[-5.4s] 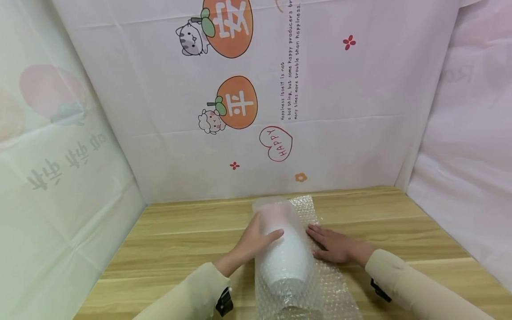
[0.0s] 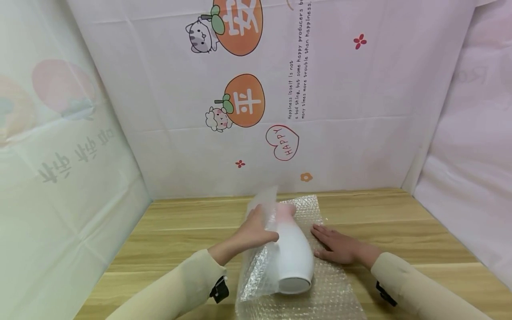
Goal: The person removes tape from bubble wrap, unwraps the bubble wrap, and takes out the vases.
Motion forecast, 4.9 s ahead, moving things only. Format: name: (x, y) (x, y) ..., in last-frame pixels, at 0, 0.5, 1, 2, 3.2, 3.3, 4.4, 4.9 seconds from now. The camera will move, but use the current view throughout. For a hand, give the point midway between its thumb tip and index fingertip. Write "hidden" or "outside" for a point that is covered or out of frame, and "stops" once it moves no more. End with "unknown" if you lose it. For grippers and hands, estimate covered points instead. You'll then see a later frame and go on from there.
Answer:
clear bubble wrap sheet: (286, 262) (280, 262) (274, 262) (269, 261) (263, 262) stops
left hand: (276, 221) (260, 222) (246, 223) (219, 231) (204, 243) (203, 244) (205, 253) (205, 254)

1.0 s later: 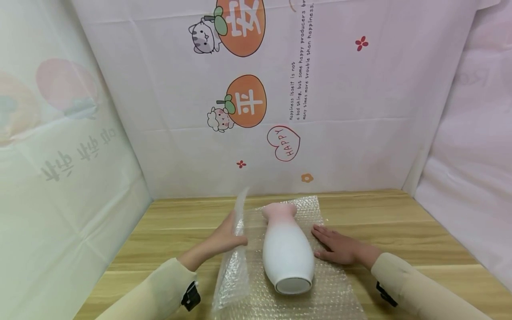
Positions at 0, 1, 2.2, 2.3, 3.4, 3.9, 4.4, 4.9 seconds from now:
clear bubble wrap sheet: (275, 262) (269, 262) (264, 262) stops
left hand: (247, 223) (220, 231) (205, 242) (204, 244) (206, 253) (206, 254) (207, 247) (217, 228)

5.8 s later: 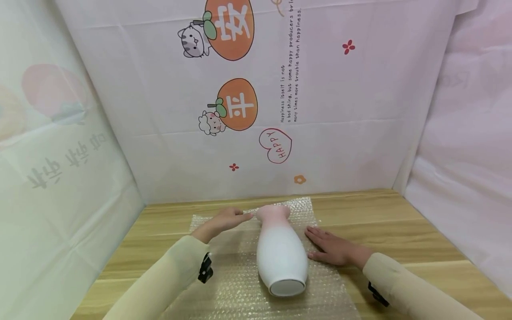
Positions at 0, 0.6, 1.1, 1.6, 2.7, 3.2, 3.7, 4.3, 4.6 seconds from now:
left hand: (253, 215) (269, 220) (276, 218) (281, 214) (285, 219) (285, 218) (284, 217) (285, 215) (283, 212)

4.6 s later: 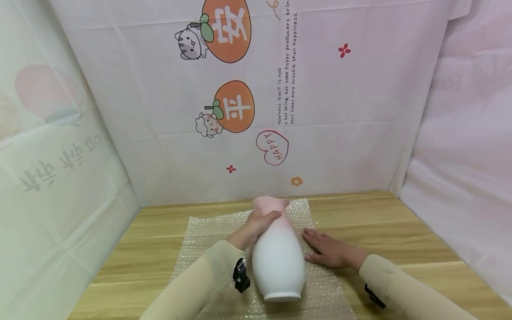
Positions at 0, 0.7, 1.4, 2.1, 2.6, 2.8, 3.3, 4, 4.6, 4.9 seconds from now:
pink and white vase: (278, 251) (259, 233) (235, 217) (207, 206) (183, 204) (175, 204) (161, 206) (146, 209) (139, 214) (138, 216)
left hand: (279, 213) (256, 197) (232, 185) (204, 179) (179, 179) (171, 180) (157, 183) (143, 187) (134, 192) (133, 194)

